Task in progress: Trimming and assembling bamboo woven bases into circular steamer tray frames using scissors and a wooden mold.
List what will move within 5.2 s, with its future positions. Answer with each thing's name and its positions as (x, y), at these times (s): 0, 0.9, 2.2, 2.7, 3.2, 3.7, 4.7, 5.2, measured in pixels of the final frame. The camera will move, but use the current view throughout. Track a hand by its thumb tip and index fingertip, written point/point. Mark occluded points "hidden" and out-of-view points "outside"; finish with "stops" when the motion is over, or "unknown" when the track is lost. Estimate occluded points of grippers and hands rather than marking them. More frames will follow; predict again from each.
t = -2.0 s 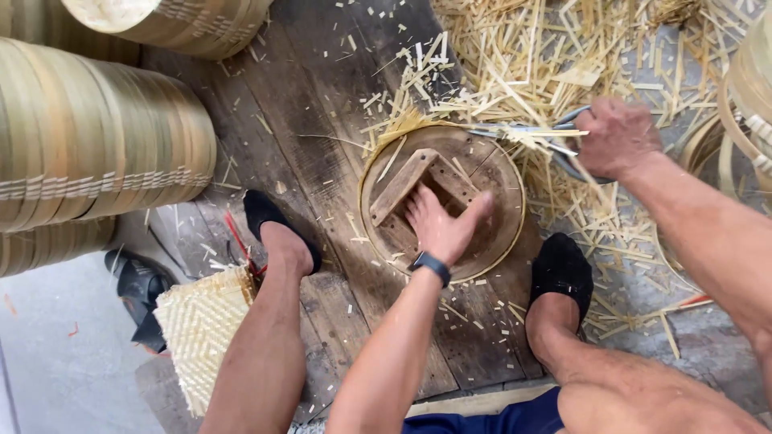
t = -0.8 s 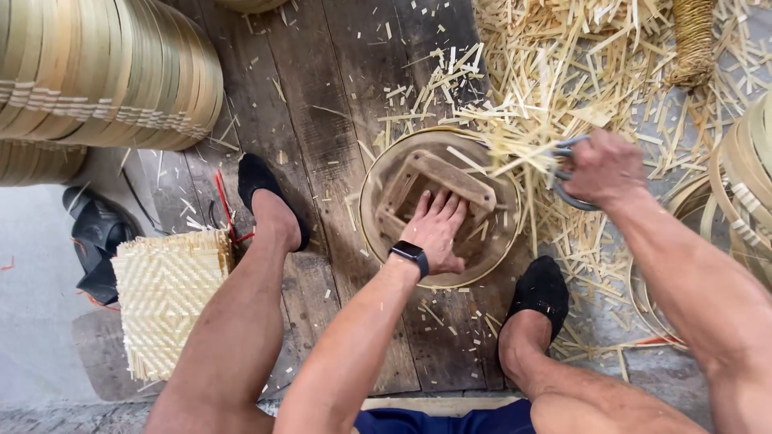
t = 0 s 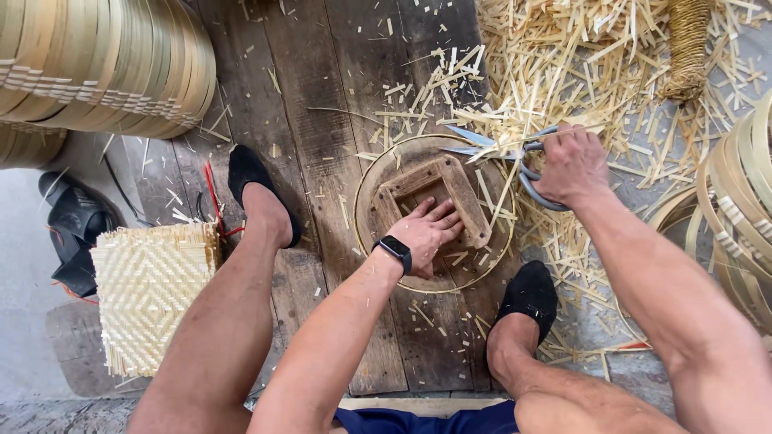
large metal scissors: (516, 152) (633, 106) (636, 172) stops
round wooden mold: (434, 213) (433, 223) (454, 223) (469, 219) (473, 206) (476, 205) (596, 237) (528, 268)
round woven bamboo tray: (434, 213) (432, 222) (452, 223) (467, 217) (474, 202) (478, 200) (320, 175) (434, 191)
left hand: (425, 277)/(463, 219) (431, 271)/(456, 226) (418, 149)/(405, 154) (399, 197)/(390, 203) (447, 263)/(437, 262) (472, 269)/(462, 260) (264, 215)/(254, 205) (334, 169)/(338, 161)
right hand: (531, 167)/(558, 146) (624, 128)/(666, 131) (523, 224)/(536, 226) (550, 205)/(556, 196) (553, 217)/(556, 217) (548, 233)/(554, 233) (659, 209)/(607, 192) (574, 226)/(527, 235)

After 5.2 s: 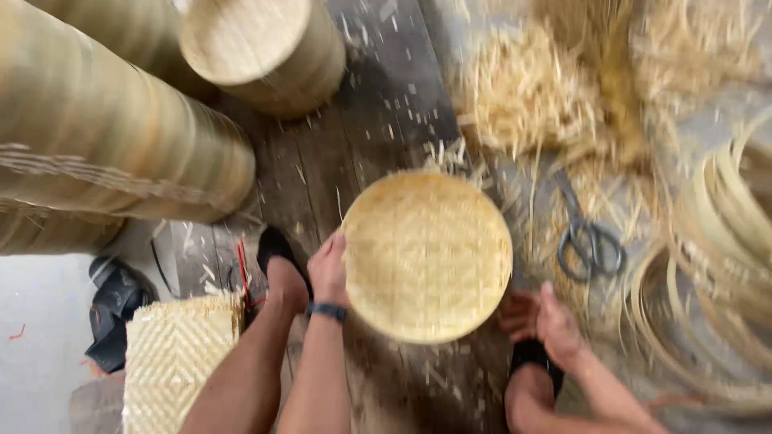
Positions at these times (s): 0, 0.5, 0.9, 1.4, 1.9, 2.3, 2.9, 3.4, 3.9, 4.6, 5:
round wooden mold: (512, 321) (465, 350) (440, 265) stops
round woven bamboo tray: (425, 257) (445, 258) (409, 103) (240, 61) hidden hidden hidden hidden hidden hidden hidden
square woven bamboo mat: (179, 364) (179, 364) (179, 364) (179, 364) (179, 364) (176, 383) (181, 389) (189, 380) (61, 378) (465, 264) (458, 260)
left hand: (339, 237)/(342, 231) (525, 309)/(515, 272) (368, 188)/(378, 186) (256, 89)/(268, 71) (275, 262)/(240, 236) (250, 363)/(237, 372) (265, 367)/(236, 367) (249, 380)/(226, 382) (84, 430)/(94, 433) (436, 349)/(440, 324) (392, 288)/(381, 290)
right hand: (548, 285)/(510, 298) (535, 319)/(526, 324) (539, 317)/(526, 324) (551, 338)/(541, 344) (549, 309)/(544, 319) (545, 312)/(544, 325) (535, 311)/(534, 325) (541, 309)/(539, 322) (554, 296)/(544, 311) (541, 274)/(547, 269) (534, 274)/(545, 262)

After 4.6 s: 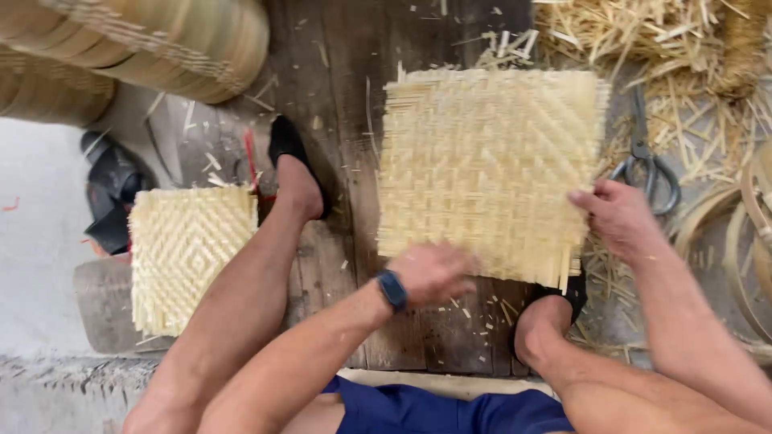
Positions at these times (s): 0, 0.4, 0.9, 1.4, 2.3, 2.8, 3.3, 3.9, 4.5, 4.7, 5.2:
square woven bamboo mat: (492, 175) (487, 168) (524, 161) (490, 168) (466, 171) (461, 163) (486, 167) stops
thin bamboo hoop: hidden hidden hidden hidden outside outside outside (651, 142) (504, 162) (485, 173) (488, 159)
left hand: (449, 260)/(457, 235) (404, 193)/(391, 194) (459, 215)/(458, 218) (405, 186)/(393, 184) (394, 179)/(380, 173) (394, 174)/(376, 171) (434, 156)/(382, 121) (438, 126)/(459, 146) (389, 158)/(391, 147) (399, 179)/(389, 159) (400, 174)/(396, 167)
right hand: (574, 195)/(580, 190) (570, 193)/(583, 182) (480, 225)/(488, 180) (492, 222)/(500, 177) outside outside outside outside (626, 160)/(640, 127) (574, 175)/(583, 151) (580, 159)/(588, 152)

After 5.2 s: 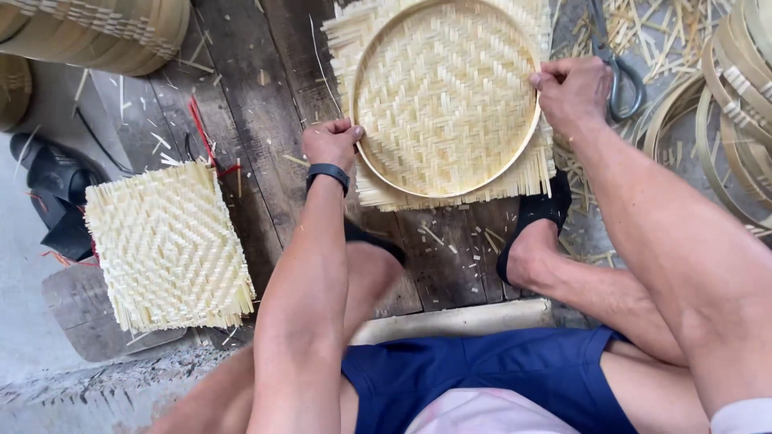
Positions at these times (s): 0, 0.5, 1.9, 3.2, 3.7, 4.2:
square woven bamboo mat: (444, 96) (444, 96) (455, 85) (441, 100) (454, 125) (474, 103)
thin bamboo hoop: (446, 96) (451, 119) (458, 90) (444, 105) (456, 127) (481, 101)
left hand: (358, 130)/(352, 124) (367, 140)/(358, 134) outside (341, 71)/(344, 82) (347, 119)/(370, 120) (349, 84)/(384, 97)
right hand: (537, 80)/(543, 71) (538, 88)/(547, 80) (455, 33)/outside outside/(669, 7) (560, 84)/(532, 94) (581, 58)/(535, 73)

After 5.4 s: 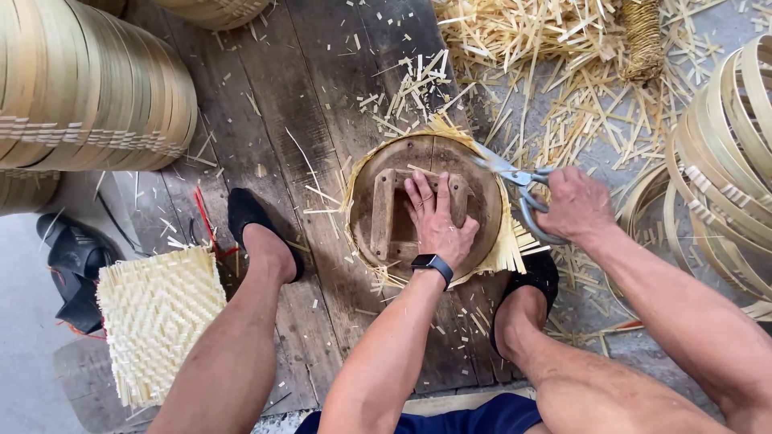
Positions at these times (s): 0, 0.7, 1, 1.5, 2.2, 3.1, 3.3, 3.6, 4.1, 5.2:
large metal scissors: (521, 181) (501, 157) (534, 161) (518, 156) (532, 162) (532, 154) (540, 168) (502, 164) (533, 187) (502, 155)
round wooden mold: (427, 207) (434, 212) (432, 210) (428, 212) (429, 217) (424, 217) (428, 224) (421, 230) (425, 222) (435, 213)
square woven bamboo mat: (432, 207) (436, 215) (433, 215) (427, 216) (425, 217) (420, 218) (425, 225) (416, 231) (420, 221) (431, 211)
thin bamboo hoop: (427, 209) (434, 213) (432, 210) (428, 212) (429, 217) (424, 217) (428, 224) (421, 230) (425, 221) (435, 213)
left hand: (470, 222)/(442, 174) (470, 243)/(462, 185) (455, 259)/(471, 206) (479, 225)/(430, 193) (460, 254)/(440, 197) (433, 264)/(441, 223) (362, 159)/(366, 173) (359, 174)/(356, 184) (479, 207)/(420, 175) (465, 254)/(470, 193)
right hand: (528, 200)/(555, 186) (509, 177)/(542, 157) (542, 171)/(567, 164) (528, 170)/(555, 155) (546, 168)/(556, 159) (551, 170)/(562, 172) (545, 185)/(575, 164) (512, 180)/(540, 162) (539, 202)/(557, 196) (517, 162)/(545, 149)

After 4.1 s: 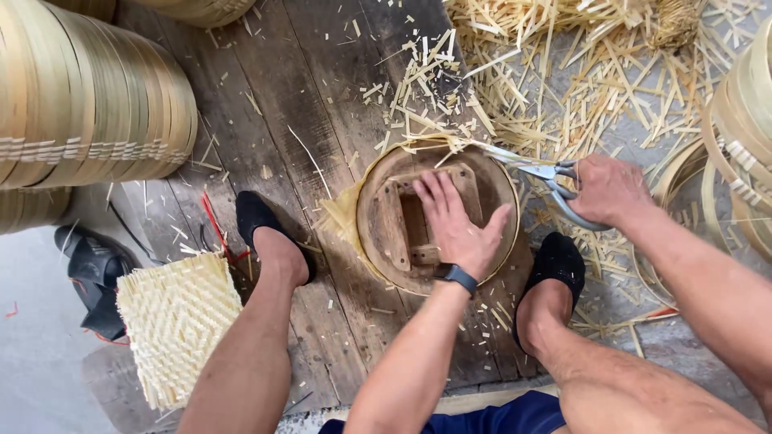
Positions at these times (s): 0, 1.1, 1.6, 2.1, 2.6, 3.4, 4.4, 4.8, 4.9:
large metal scissors: (550, 175) (516, 142) (518, 138) (520, 139) (534, 142) (514, 137) (596, 118) (607, 127) (607, 127)
round wooden mold: (437, 217) (447, 207) (441, 205) (441, 205) (444, 204) (446, 207) (458, 217) stops
square woven bamboo mat: (431, 217) (442, 205) (438, 200) (441, 201) (444, 201) (446, 207) (458, 217) stops
thin bamboo hoop: (437, 217) (447, 207) (441, 205) (441, 205) (444, 204) (446, 207) (452, 211) (459, 221) (459, 220)
left hand: (493, 201)/(428, 170) (479, 249)/(482, 185) (494, 209)/(438, 179) (488, 235)/(452, 186) (474, 258)/(466, 198) (472, 267)/(469, 206) (471, 150)/(466, 140) (501, 155)/(485, 151) (501, 155)/(484, 149)
right hand: (557, 190)/(577, 182) (533, 147)/(562, 132) (540, 144)/(555, 131) (550, 134)/(566, 137) (558, 146)/(570, 142) (530, 147)/(556, 122) (566, 165)/(606, 147) (520, 212)/(527, 212) (521, 212)/(528, 214)

